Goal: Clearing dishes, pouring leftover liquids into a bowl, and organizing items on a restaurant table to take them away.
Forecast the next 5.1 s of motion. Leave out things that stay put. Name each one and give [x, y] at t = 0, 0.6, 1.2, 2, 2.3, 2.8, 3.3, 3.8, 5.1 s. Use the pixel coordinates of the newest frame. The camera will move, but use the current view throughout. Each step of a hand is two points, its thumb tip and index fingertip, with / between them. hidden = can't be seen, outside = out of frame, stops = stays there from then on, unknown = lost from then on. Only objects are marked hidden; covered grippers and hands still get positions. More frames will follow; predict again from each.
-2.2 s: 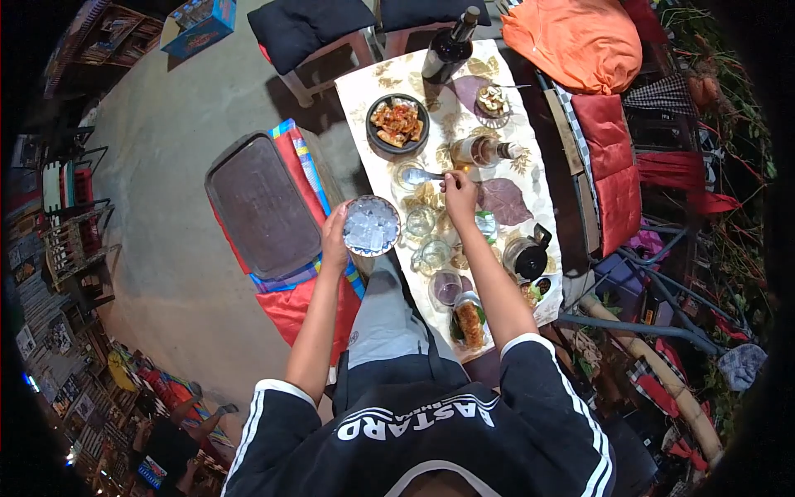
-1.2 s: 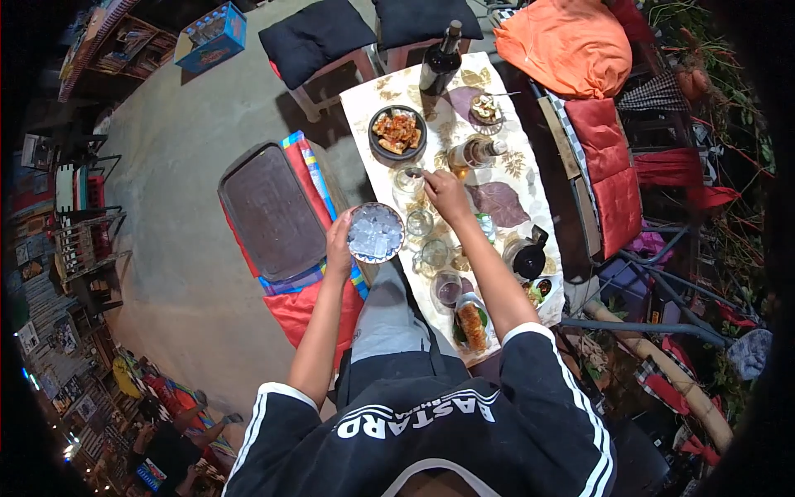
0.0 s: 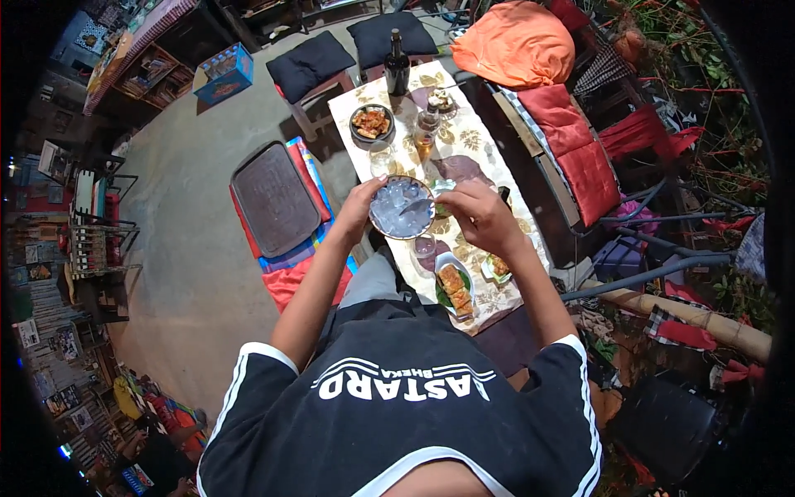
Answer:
blue patterned ice bowl: [401, 207] [407, 205] [403, 198] [376, 190] [354, 193] [348, 190] [343, 180] [336, 179] [449, 197]
metal spoon: [425, 201] [430, 202] [438, 190] [409, 169] [409, 151] [405, 159] [401, 160] [386, 154] [468, 191]
left hand: [384, 176]/[398, 183] [392, 172]/[406, 180] [383, 166]/[396, 172] [352, 167]/[364, 169] [334, 175]/[343, 176] [330, 173]/[340, 174] [323, 163]/[335, 165] [314, 162]/[327, 163] [431, 165]/[439, 169]
right hand: [455, 208]/[443, 199] [460, 203]/[451, 197] [454, 191]/[446, 192] [430, 154]/[423, 159] [422, 143]/[416, 146] [418, 153]/[414, 155] [413, 155]/[409, 157] [387, 154]/[389, 154] [478, 214]/[476, 196]

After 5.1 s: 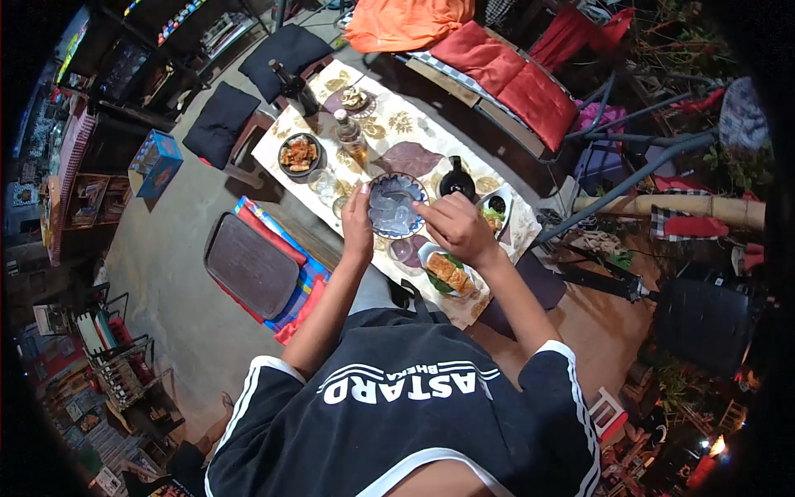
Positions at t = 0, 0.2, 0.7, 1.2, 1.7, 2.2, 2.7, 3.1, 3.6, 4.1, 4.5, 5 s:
blue patterned ice bowl: [396, 206] [416, 218] [432, 237] [429, 238] [438, 244] [434, 251] [391, 266] [372, 266] [375, 272] [372, 273] [375, 270] [395, 268]
metal spoon: [407, 203] [433, 210] [452, 223] [445, 222] [454, 225] [455, 234] [424, 240] [418, 233] [414, 237] [410, 240] [400, 243] [429, 260]
left hand: [364, 186]/[376, 182] [384, 197]/[395, 194] [403, 216]/[415, 218] [405, 217]/[409, 211] [413, 223]/[419, 215] [406, 236]/[414, 228] [365, 256]/[373, 249] [346, 261]/[354, 254] [349, 267]/[356, 260] [347, 268]/[354, 260] [349, 264]/[356, 256] [363, 260]/[373, 251]
right hand: [428, 220]/[417, 205] [451, 221]/[443, 211] [466, 227]/[457, 225] [460, 219]/[450, 218] [466, 216]/[456, 218] [468, 222]/[460, 225] [439, 230]/[432, 232] [431, 222]/[425, 224] [424, 232]/[419, 232] [416, 238]/[412, 232] [411, 250]/[406, 242] [456, 276]/[447, 267]

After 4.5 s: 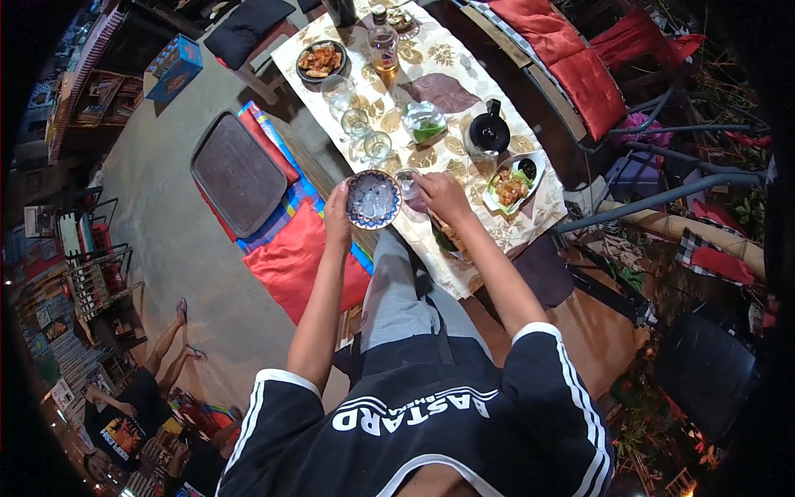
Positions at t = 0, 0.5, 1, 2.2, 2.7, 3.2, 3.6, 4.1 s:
blue patterned ice bowl: [373, 199] [398, 196] [437, 191] [454, 185] [439, 186] [416, 186] [393, 190] [363, 214]
metal spoon: [410, 176] [448, 178] [479, 191] [490, 210] [477, 211] [446, 184] [434, 170] [432, 179]
left hand: [343, 183]/[355, 178] [361, 173]/[376, 170] [400, 161]/[413, 163] [414, 156]/[425, 151] [395, 160]/[409, 155] [377, 167]/[389, 163] [359, 171]/[374, 165] [332, 202]/[345, 195]
right hand: [421, 188]/[417, 177] [478, 212]/[470, 192] [509, 201]/[504, 190] [510, 218]/[499, 208] [496, 210]/[482, 205] [465, 179]/[452, 180] [460, 161]/[447, 162] [450, 172]/[442, 171]

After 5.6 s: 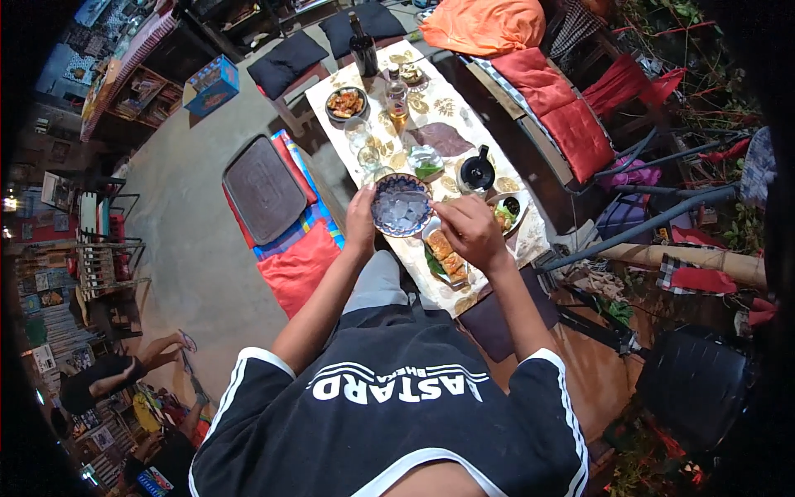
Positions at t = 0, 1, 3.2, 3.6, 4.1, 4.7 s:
blue patterned ice bowl: [401, 205] [408, 191] [360, 233] [360, 232] [384, 213] [422, 206]
metal spoon: [429, 210] [425, 206] [423, 208] [414, 204] [430, 185] [451, 200]
left hand: [370, 184]/[385, 184] [375, 170]/[389, 172] [331, 223]/[344, 217] [330, 220]/[344, 215] [352, 193]/[367, 190] [399, 173]/[410, 180]
right hand: [442, 221]/[435, 204] [452, 218]/[442, 210] [431, 206]/[429, 203] [422, 210]/[418, 203] [458, 203]/[450, 190] [476, 212]/[467, 202]

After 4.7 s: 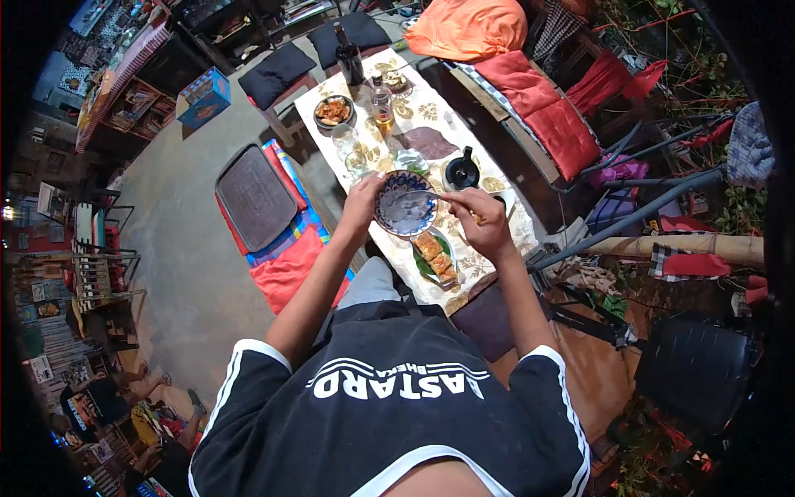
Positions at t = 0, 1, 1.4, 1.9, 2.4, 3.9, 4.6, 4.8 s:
blue patterned ice bowl: [405, 204] [400, 194] [380, 184] [371, 177] [362, 175] [340, 170] [323, 175] [322, 173]
metal spoon: [431, 195] [418, 194] [395, 181] [386, 174] [373, 171] [403, 155] [374, 166] [373, 167]
left hand: [382, 173]/[393, 180] [377, 166]/[389, 173] [358, 161]/[368, 164] [350, 157]/[358, 159] [340, 159]/[350, 161] [317, 156]/[329, 157] [302, 164]/[313, 163] [300, 161]/[312, 161]
right hand: [456, 205]/[446, 196] [441, 198]/[433, 195] [414, 178]/[408, 177] [400, 165]/[394, 166] [386, 171]/[380, 170] [422, 151]/[414, 151] [389, 164]/[384, 164] [385, 164]/[381, 165]

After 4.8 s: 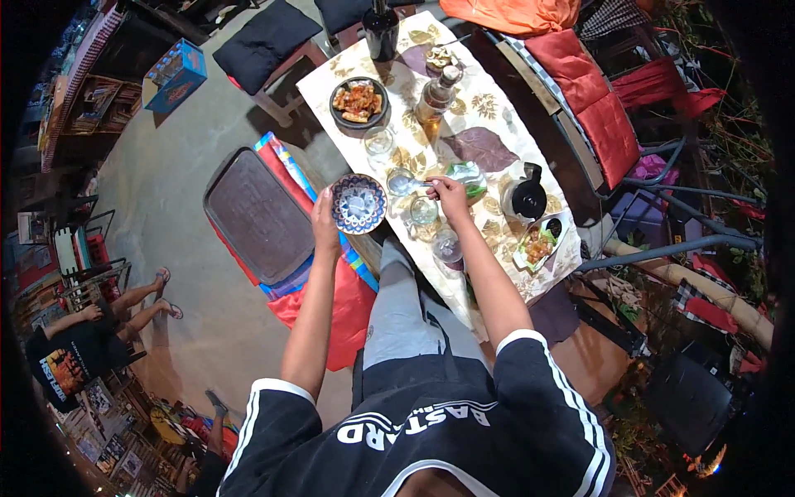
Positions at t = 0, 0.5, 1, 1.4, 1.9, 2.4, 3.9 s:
blue patterned ice bowl: [358, 204] [356, 203] [354, 200] [350, 201] [354, 199] [406, 220] [527, 278]
metal spoon: [417, 181] [415, 184] [416, 184] [416, 185] [409, 175] [474, 206] [555, 307]
left hand: [326, 189]/[340, 183] [325, 189]/[339, 183] [322, 187]/[336, 179] [318, 188]/[330, 180] [322, 185]/[336, 177] [367, 201]/[384, 190] [512, 251]/[519, 248]
right hand: [434, 179]/[427, 178] [430, 181]/[423, 181] [432, 182]/[425, 181] [429, 180]/[422, 179] [416, 184]/[411, 173] [506, 231]/[500, 213] [578, 313]/[572, 305]

